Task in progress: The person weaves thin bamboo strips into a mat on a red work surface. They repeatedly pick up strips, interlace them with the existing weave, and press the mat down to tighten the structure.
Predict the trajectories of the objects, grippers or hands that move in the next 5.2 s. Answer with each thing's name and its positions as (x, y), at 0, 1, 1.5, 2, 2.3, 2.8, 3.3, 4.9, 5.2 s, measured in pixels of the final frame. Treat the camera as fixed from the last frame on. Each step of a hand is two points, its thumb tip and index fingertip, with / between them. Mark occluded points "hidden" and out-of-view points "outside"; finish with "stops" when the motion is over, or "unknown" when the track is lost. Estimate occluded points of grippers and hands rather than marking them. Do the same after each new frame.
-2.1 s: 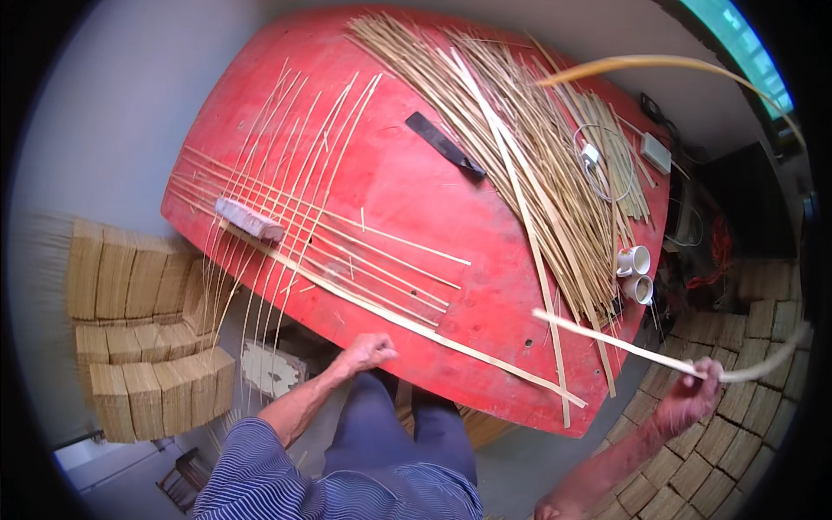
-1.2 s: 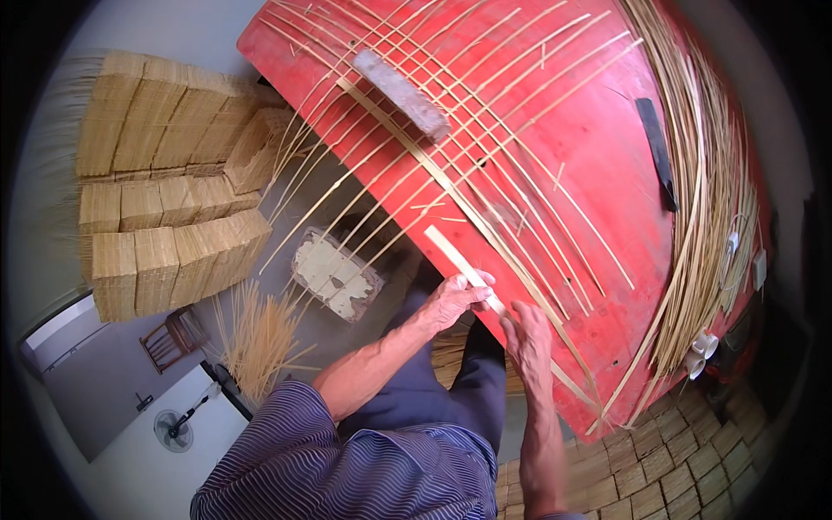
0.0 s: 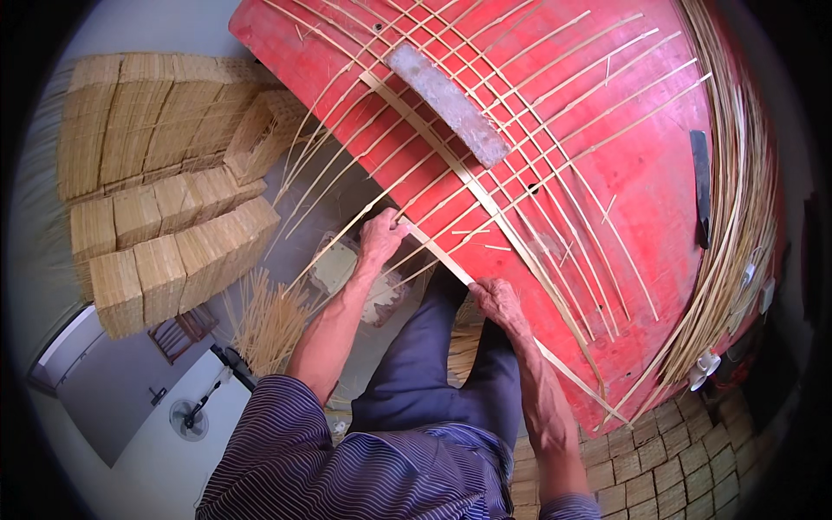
long wide bamboo strip: (523, 330) (486, 283) (486, 285) (478, 273) (478, 265) (479, 259) (479, 258) (476, 240) (471, 224)
left hand: (407, 229)/(395, 215) (382, 174)/(378, 164) (383, 162)/(379, 161) (371, 166)/(378, 166) (373, 149)/(376, 154) (372, 134)/(370, 134) (351, 137)/(351, 130) (355, 105)/(352, 104) (358, 105)/(356, 102)
right hand: (473, 283)/(478, 297) (478, 277)/(476, 287) (478, 277)/(475, 287) (470, 265)/(466, 277) (471, 259)/(470, 270) (490, 275)/(490, 284) (491, 273)/(489, 285) (486, 249)/(497, 255) (456, 215)/(471, 201)

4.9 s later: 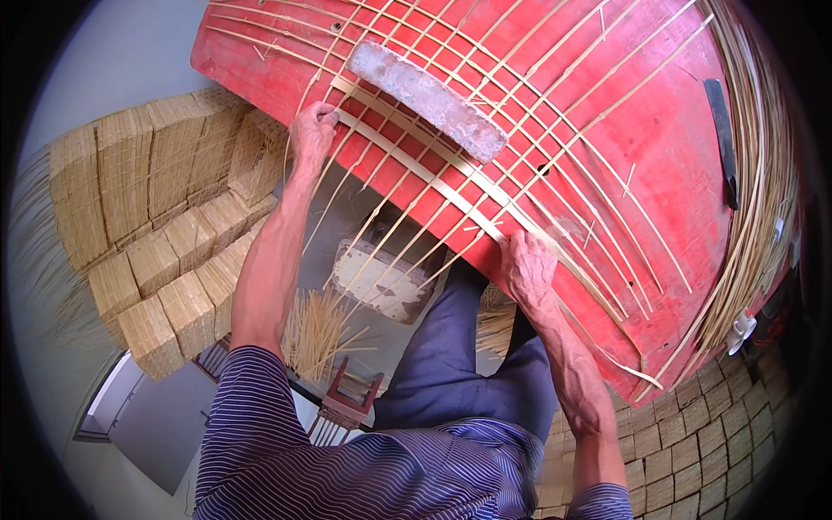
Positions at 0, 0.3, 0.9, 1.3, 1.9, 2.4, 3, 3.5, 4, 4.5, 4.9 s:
long wide bamboo strip: (494, 233) (486, 216) (497, 205) (496, 202) (504, 203) (520, 228) (517, 230) (516, 227) (516, 227) (534, 245) (533, 244)
left hand: (342, 110)/(339, 109) (345, 109)/(342, 106) (354, 95)/(351, 93) (355, 98)/(352, 94) (356, 96)/(347, 84) (499, 213)/(493, 203) (499, 207)/(491, 201) (502, 208)/(493, 201) (501, 207)/(495, 203) (542, 258)/(536, 251) (556, 263)/(553, 255)
right hand: (506, 241)/(519, 245) (469, 209)/(482, 192) (483, 195)/(485, 186) (482, 203)/(485, 182) (487, 193)/(491, 181) (539, 260)/(549, 252) (535, 250)/(536, 255) (513, 227)/(508, 235) (509, 225)/(508, 244) (575, 286)/(571, 296) (571, 281)/(570, 294)

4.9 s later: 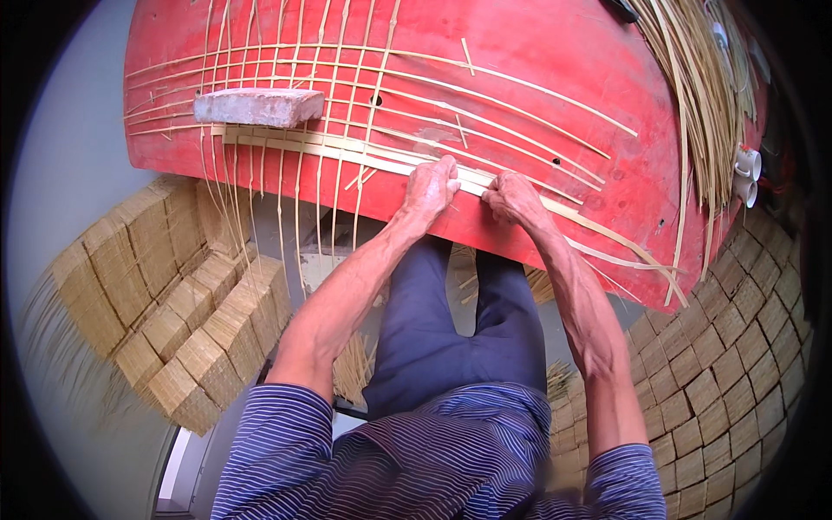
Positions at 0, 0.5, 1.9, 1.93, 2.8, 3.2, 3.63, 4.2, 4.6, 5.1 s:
long wide bamboo strip: (424, 174) (424, 171) (474, 189) (473, 190) (499, 199) (498, 200) (498, 200) (498, 200) (500, 200) (520, 207)
left hand: (459, 181)/(450, 176) (454, 180)/(446, 174) (460, 188)/(436, 173) (459, 188)/(434, 174) (452, 183)/(427, 174) (452, 183)/(428, 174) (451, 183)/(429, 176) (454, 184)/(428, 174) (452, 183)/(427, 174) (442, 180)/(422, 173)
right hand: (488, 192)/(495, 206) (485, 193)/(484, 204) (595, 249)/(598, 253) (600, 253)/(603, 257) (618, 247)/(619, 252) (616, 247)/(618, 252) (616, 247)/(618, 252) (616, 247)/(616, 251) (617, 247)/(616, 250) (652, 270)/(652, 274)

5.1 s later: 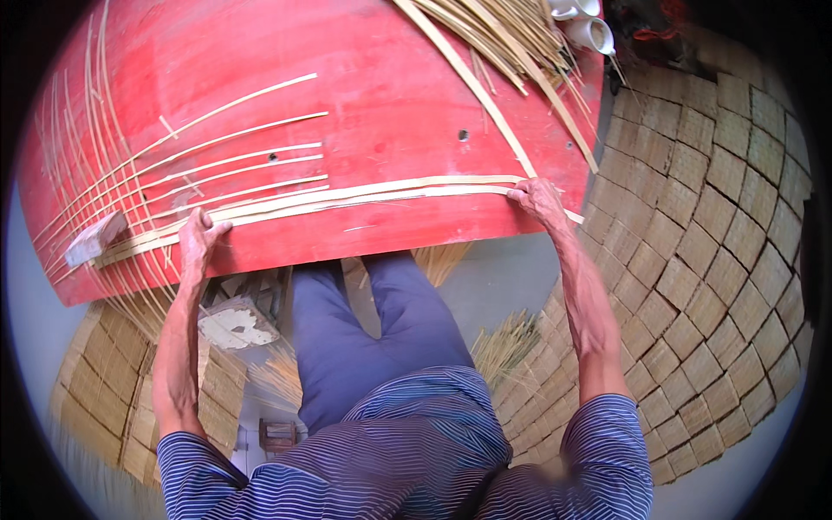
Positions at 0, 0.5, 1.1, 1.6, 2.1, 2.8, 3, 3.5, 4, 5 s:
long wide bamboo strip: (286, 212) (296, 211) (304, 211) (308, 207) (294, 210) stops
right hand: (509, 192)/(516, 195) (512, 189)/(517, 192) (511, 189)/(514, 194) (514, 193)/(519, 199) (493, 92)/(500, 96) (528, 108)/(527, 109) (525, 118)/(527, 119) (514, 91)/(519, 92) (496, 98)/(495, 96) (487, 85)/(490, 82)

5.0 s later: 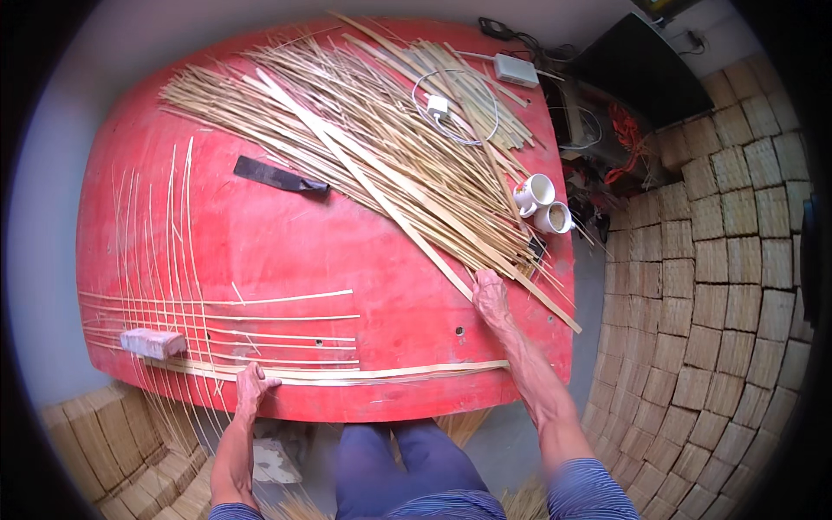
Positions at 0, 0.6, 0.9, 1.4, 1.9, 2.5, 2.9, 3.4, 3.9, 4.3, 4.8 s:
long wide bamboo strip: (328, 382) (343, 382) (368, 385) stops
short narrow bamboo stick: hidden hidden hidden hidden hidden (561, 282) (563, 282) (630, 299) (683, 368) (677, 390) (634, 399)
left hand: (278, 382)/(259, 379) (267, 378)/(254, 372) (281, 397)/(273, 394) (402, 447)/(396, 441) (538, 421)/(533, 421) (550, 310)/(544, 310) (545, 301)/(541, 301) (609, 326)/(606, 328) (652, 399)/(649, 400) (642, 424)/(637, 429) (594, 437)/(589, 441)
right hand: (478, 283)/(479, 281) (444, 433)/(445, 431) (464, 449)/(463, 451) (507, 479)/(503, 481) (559, 449)/(554, 450) (590, 404)/(588, 403) (593, 391)/(591, 390) (607, 382)/(603, 380) (678, 352)/(670, 353) (671, 367)/(663, 371) (631, 369)/(623, 370)

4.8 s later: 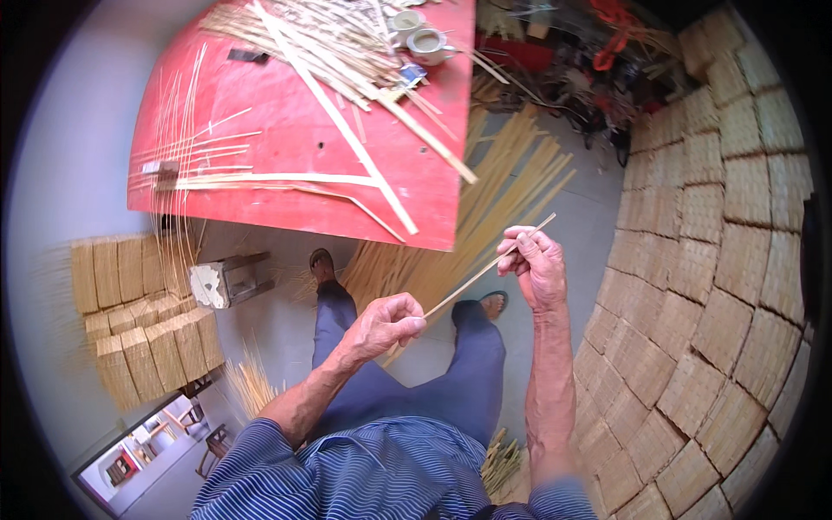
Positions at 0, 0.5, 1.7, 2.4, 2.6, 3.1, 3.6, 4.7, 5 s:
short narrow bamboo stick: (489, 266) (255, 214) (269, 200) (265, 182) (281, 159) (289, 150) (306, 153) (311, 147) (311, 147)
left hand: (424, 321)/(417, 325) (234, 246)/(236, 248) (245, 201)/(248, 203) (242, 185)/(246, 188) (248, 168)/(252, 170) (260, 166)/(264, 168) (278, 157)/(284, 160) (273, 179)/(276, 185) (278, 170)/(281, 174)
right hand: (523, 234)/(509, 232) (288, 184)/(287, 183) (311, 208)/(310, 207) (307, 182)/(306, 183) (327, 157)/(326, 164) (379, 116)/(382, 120) (403, 140)/(404, 144) (372, 183)/(373, 187) (380, 192)/(383, 196)

